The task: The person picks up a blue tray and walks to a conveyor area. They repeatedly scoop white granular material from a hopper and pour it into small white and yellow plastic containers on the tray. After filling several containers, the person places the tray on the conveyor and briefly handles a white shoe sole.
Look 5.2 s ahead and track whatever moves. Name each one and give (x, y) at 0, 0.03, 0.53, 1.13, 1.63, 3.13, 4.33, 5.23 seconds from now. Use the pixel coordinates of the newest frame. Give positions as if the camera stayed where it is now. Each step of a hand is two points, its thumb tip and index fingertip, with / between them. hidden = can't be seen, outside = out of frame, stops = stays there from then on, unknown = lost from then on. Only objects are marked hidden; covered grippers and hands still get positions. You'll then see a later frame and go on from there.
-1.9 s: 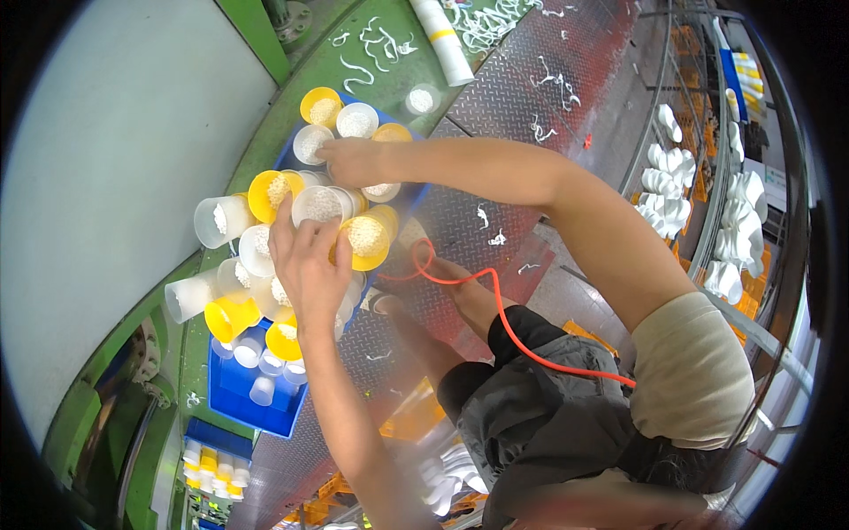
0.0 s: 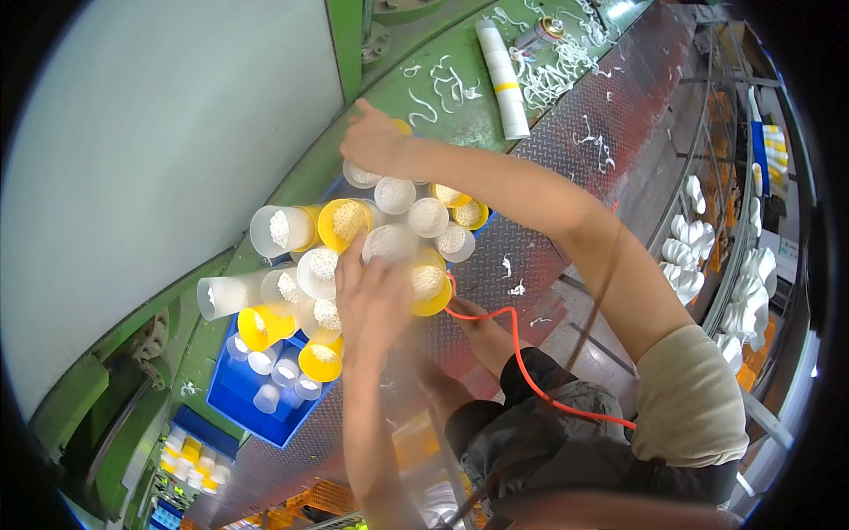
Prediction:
stack of cups with clear top cup: (389, 248) (389, 248) (394, 247) (382, 247) (371, 245) (343, 222) (360, 208) (360, 208)
stack of cups with yellow top cup: (426, 285) (426, 285) (429, 287) (424, 283) (416, 284) (394, 261) stops
left hand: (404, 276)/(404, 263) (405, 275)/(404, 263) (406, 274)/(408, 260) (398, 273)/(401, 261) (390, 272)/(389, 260) (367, 246)/(361, 234) (323, 362)/(308, 348) (375, 377)/(357, 367)
right hand: (362, 156)/(360, 157) (362, 159)/(361, 159) (366, 166)/(367, 159) (454, 299)/(450, 284) (410, 291)/(419, 258) (403, 276)/(403, 236) (419, 285)/(416, 254) (422, 275)/(418, 256)

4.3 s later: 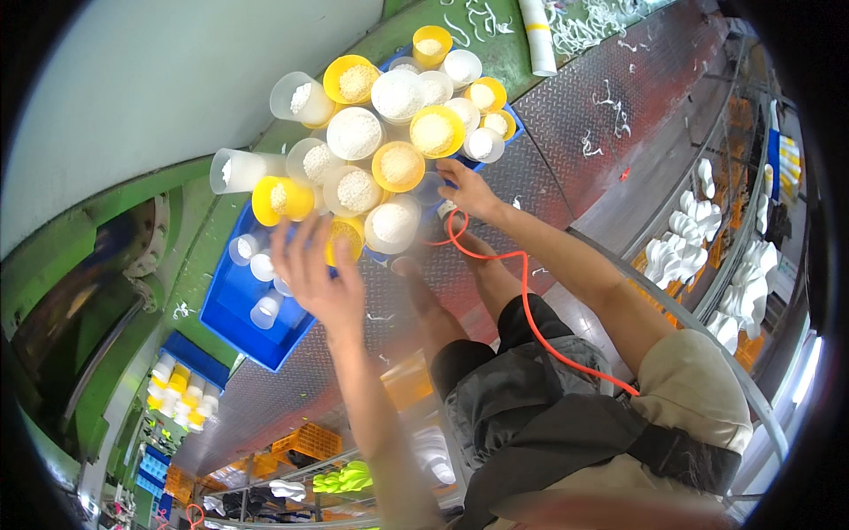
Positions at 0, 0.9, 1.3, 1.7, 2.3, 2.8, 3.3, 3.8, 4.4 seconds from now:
clear plastic cup of white granules: (245, 249) (245, 249) (245, 249) (245, 249) (247, 241) (238, 249) (343, 336) (529, 128) (510, 125)
clear plastic cup of white granules: (267, 310) (267, 310) (267, 310) (266, 309) (255, 329) stops
left hand: (344, 234)/(330, 217) (394, 267)/(376, 252) (298, 327)/(281, 334) (276, 302)/(250, 308) (272, 291)/(251, 291) (272, 276)/(256, 271) (262, 271)/(262, 269) (253, 274)/(259, 275) (264, 262)/(272, 264)
right hand: (439, 193)/(438, 163) (443, 183)/(441, 165) (447, 268)/(439, 256) (331, 290)/(322, 281) (250, 245)/(269, 231) (246, 243)/(249, 239) (364, 330)/(354, 312) (540, 136)/(537, 137) (509, 204)/(508, 191)

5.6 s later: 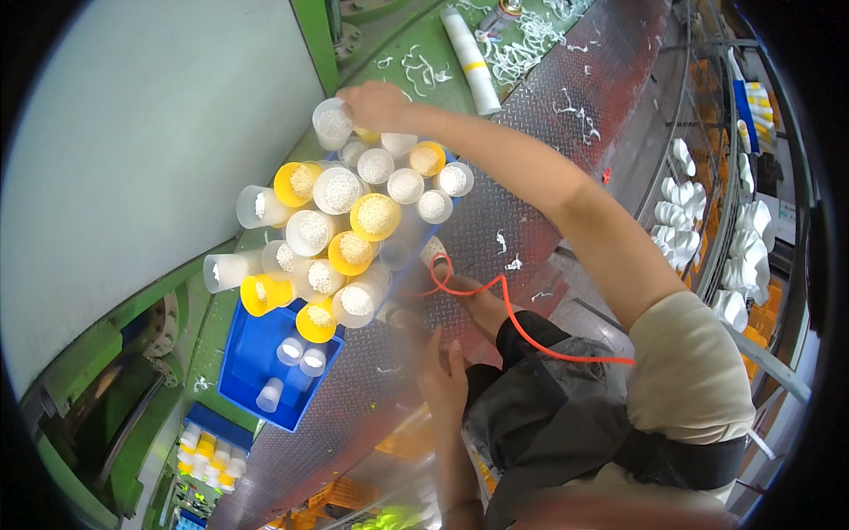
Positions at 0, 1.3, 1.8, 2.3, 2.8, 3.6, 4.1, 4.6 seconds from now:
clear plastic cup of white granules: (333, 122) (346, 144) hidden hidden hidden (347, 144) stops
clear plastic cup of white granules: (292, 350) (292, 350) (292, 350) (292, 350) (287, 353) (416, 242) (411, 238) (404, 236)
left hand: (457, 342)/(439, 326) (431, 364)/(415, 353) (338, 382)/(328, 379) (301, 357)/(296, 351) (315, 361)/(309, 351) (312, 361)/(304, 355) (312, 358)/(309, 357) (315, 353)/(312, 353)
right hand: (352, 112)/(347, 107) (373, 155)/(365, 153) (445, 271)/(443, 262) (307, 356)/(306, 340) (298, 348)/(297, 343) (438, 230)/(434, 218) (432, 221)/(428, 205) (430, 263)/(422, 249)

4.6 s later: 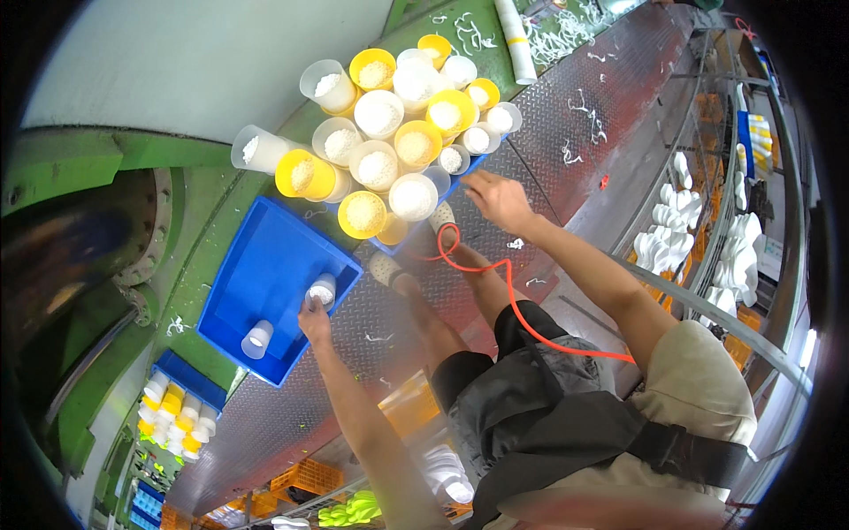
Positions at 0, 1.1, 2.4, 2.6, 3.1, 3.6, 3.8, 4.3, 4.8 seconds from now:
empty clear plastic cup: (435, 180) (291, 262) (297, 257) stops
stack of cups with clear top cup: (415, 82) (415, 82) (415, 82) (415, 82) (415, 82) (415, 82) (390, 122) (415, 139) (422, 151)
left hand: (316, 295)/(311, 296) (314, 304)/(309, 300) (420, 163)/(420, 150) (405, 168)/(407, 148) (401, 166)/(403, 149) (468, 164)/(441, 153) (424, 143)/(411, 134) (438, 152)/(438, 154) (442, 167)/(437, 165)
right hand: (470, 192)/(465, 177) (320, 277)/(311, 270) (378, 112)/(369, 113) (378, 114)/(376, 116) (345, 100)/(323, 97) (349, 109)/(317, 110) (351, 113)/(325, 115) (370, 111)/(347, 109) (394, 131)/(361, 123)

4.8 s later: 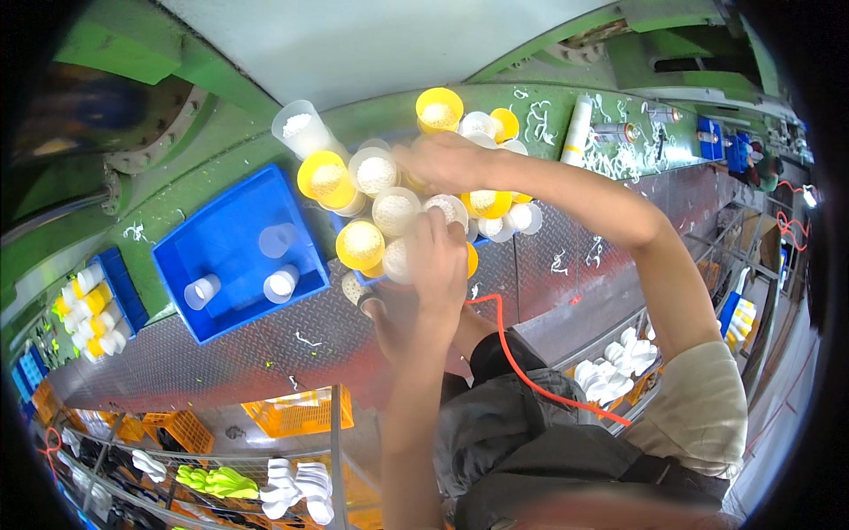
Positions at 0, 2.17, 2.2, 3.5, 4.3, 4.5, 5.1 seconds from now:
stack of clear cups of white granules: hidden (400, 137) (401, 139) (387, 140) (396, 148) (386, 153) (398, 139)
left hand: (452, 238)/(449, 234) (438, 237)/(434, 240) (437, 237)/(434, 240) (432, 243)/(430, 230) (431, 243)/(421, 227) (435, 253)/(428, 237) (444, 259)/(430, 241)
right hand: (429, 182)/(405, 158) (395, 119)/(388, 118) (395, 124)/(387, 122) (377, 129)/(377, 128) (386, 136)/(384, 138) (374, 141)/(372, 143) (401, 118)/(401, 123)

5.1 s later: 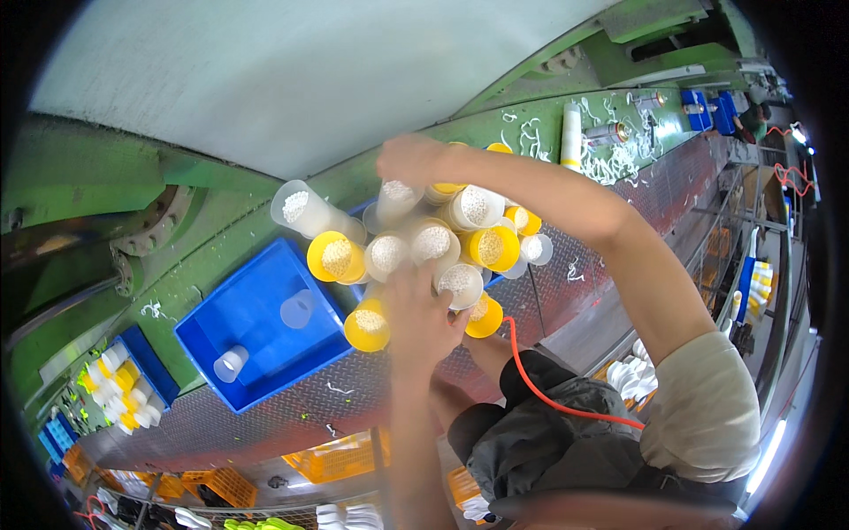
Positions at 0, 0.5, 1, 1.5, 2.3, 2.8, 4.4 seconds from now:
left hand: (463, 311)/(447, 297) (462, 312)/(448, 299) (462, 308)/(450, 298) (467, 304)/(455, 284) outside (259, 388)/(228, 383) outside
right hand: (397, 175)/(398, 178) (390, 180)/(390, 180) (401, 194)/(397, 191) (406, 211)/(405, 206) (366, 210)/(357, 204) (324, 385)/(309, 368) (429, 483)/(429, 470)

